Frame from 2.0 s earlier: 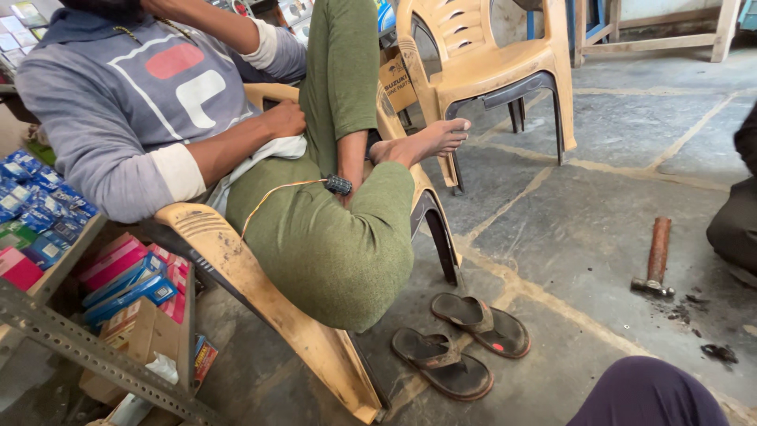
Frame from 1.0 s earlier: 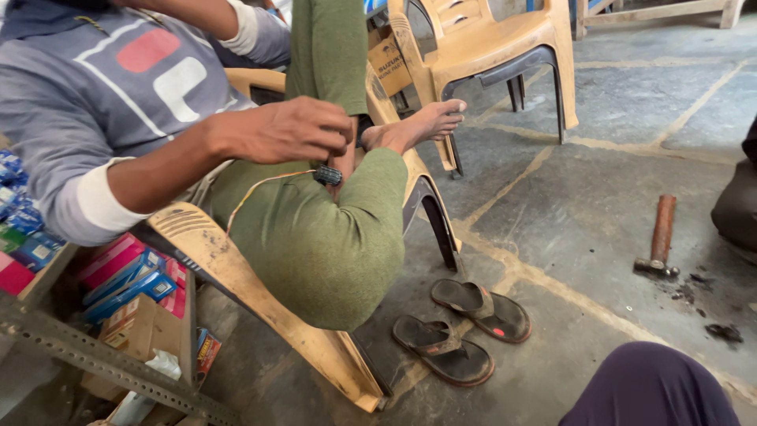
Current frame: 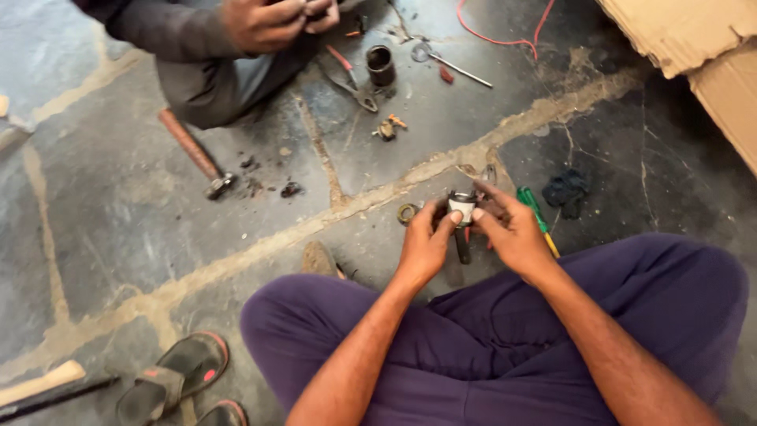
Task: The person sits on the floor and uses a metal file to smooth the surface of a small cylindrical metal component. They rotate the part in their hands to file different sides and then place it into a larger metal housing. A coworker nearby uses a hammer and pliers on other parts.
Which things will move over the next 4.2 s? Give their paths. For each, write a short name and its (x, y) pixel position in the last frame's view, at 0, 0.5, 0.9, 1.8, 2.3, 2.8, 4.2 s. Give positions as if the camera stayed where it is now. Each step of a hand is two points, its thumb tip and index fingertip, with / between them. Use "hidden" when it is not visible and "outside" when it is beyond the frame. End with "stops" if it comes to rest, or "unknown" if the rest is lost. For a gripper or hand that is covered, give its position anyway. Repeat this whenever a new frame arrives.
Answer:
small cylindrical copper coil: (461, 208) (460, 206) (452, 206) (446, 205) (438, 203) (445, 202) (456, 201)
left hand: (454, 214)/(453, 201) (458, 213)/(450, 193) (449, 215)/(442, 194) (444, 215)/(439, 194) (438, 212)/(432, 193) (441, 212)/(437, 194) (447, 212)/(443, 191)
right hand: (478, 214)/(478, 184) (472, 212)/(479, 165) (483, 206)/(515, 144) (463, 208)/(488, 148) (473, 201)/(489, 154) (462, 204)/(485, 151) (473, 209)/(494, 151)

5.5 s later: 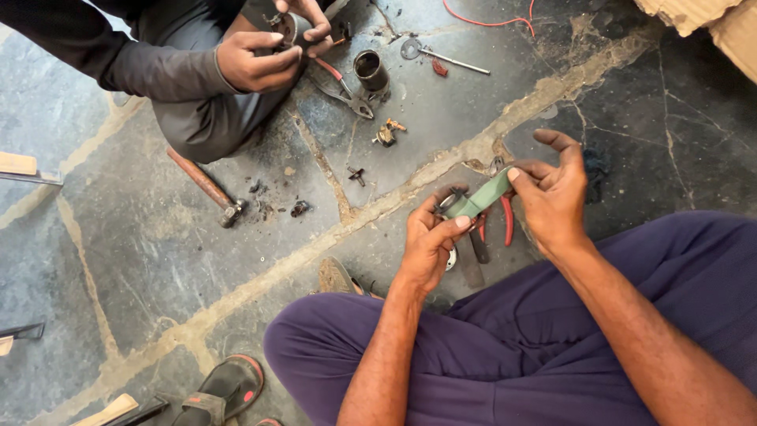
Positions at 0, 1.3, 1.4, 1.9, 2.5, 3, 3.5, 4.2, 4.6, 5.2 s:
small cylindrical copper coil: (453, 207) (440, 212) (434, 207) (425, 206) (450, 207) (450, 213) (451, 210) (448, 205) (449, 206) (437, 215)
flat green paper strip: (486, 194) (491, 194) (517, 179) (505, 216) (498, 266) stops
curled green and white paper wrap: hidden hidden hidden (426, 208) (450, 212) (451, 216) (451, 212) (449, 209) (449, 210) (469, 199)
left hand: (463, 217)/(463, 184) (448, 211)/(441, 193) (430, 205)/(427, 188) (412, 202)/(425, 189) (432, 205)/(441, 183) (443, 218)/(446, 185) (446, 216)/(443, 184) (446, 217)/(438, 183) (447, 215)/(440, 181) (444, 210)/(435, 192)
right hand: (514, 170)/(539, 135) (536, 172)/(573, 143) (582, 144)/(626, 119) (524, 168)/(521, 155) (465, 213)/(472, 181) (469, 217)/(462, 192) (469, 221)/(464, 189) (480, 202)/(475, 182) (465, 204)/(466, 191) (494, 186)/(485, 187)

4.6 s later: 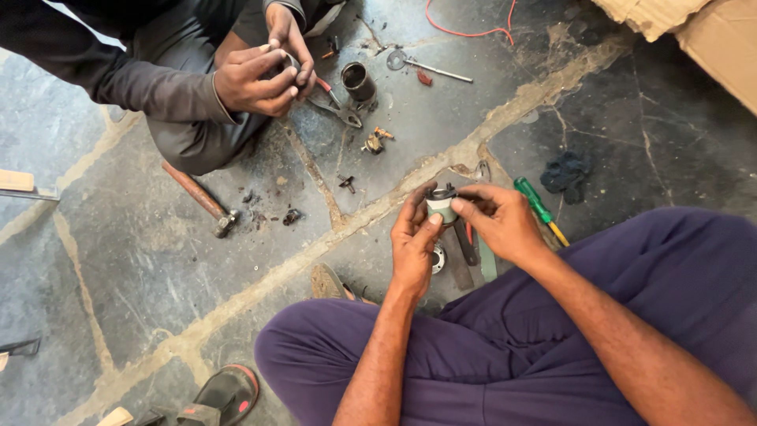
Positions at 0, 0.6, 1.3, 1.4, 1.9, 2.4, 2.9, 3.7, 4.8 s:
small cylindrical copper coil: (441, 206) (430, 216) (415, 217) (416, 220) (432, 226) (441, 220) (442, 217) (443, 216) (424, 203)
curled green and white paper wrap: (441, 211) (460, 199) (524, 161) (490, 183) (460, 192) stops
left hand: (439, 215)/(431, 183) (436, 211)/(428, 194) (396, 210)/(427, 187) (397, 211)/(433, 189) (413, 211)/(452, 197) (424, 208)/(445, 192) (454, 220)/(420, 181) (451, 235)/(433, 196) (444, 215)/(426, 191)
right hand: (457, 203)/(458, 192) (484, 186)/(476, 187) (546, 161)/(531, 132) (537, 167)/(525, 132) (459, 217)/(452, 202) (462, 220)/(460, 196) (462, 219)/(463, 206) (456, 215)/(459, 201) (482, 186)/(472, 174)

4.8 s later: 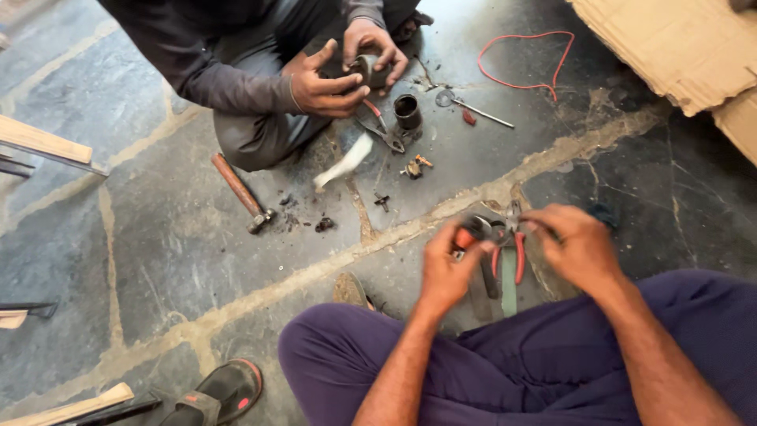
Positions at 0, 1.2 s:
small cylindrical copper coil: (468, 235) (493, 273)
left hand: (486, 249)/(473, 224) (497, 293)/(493, 265)
right hand: (526, 231)/(518, 218) (605, 190)/(597, 193)

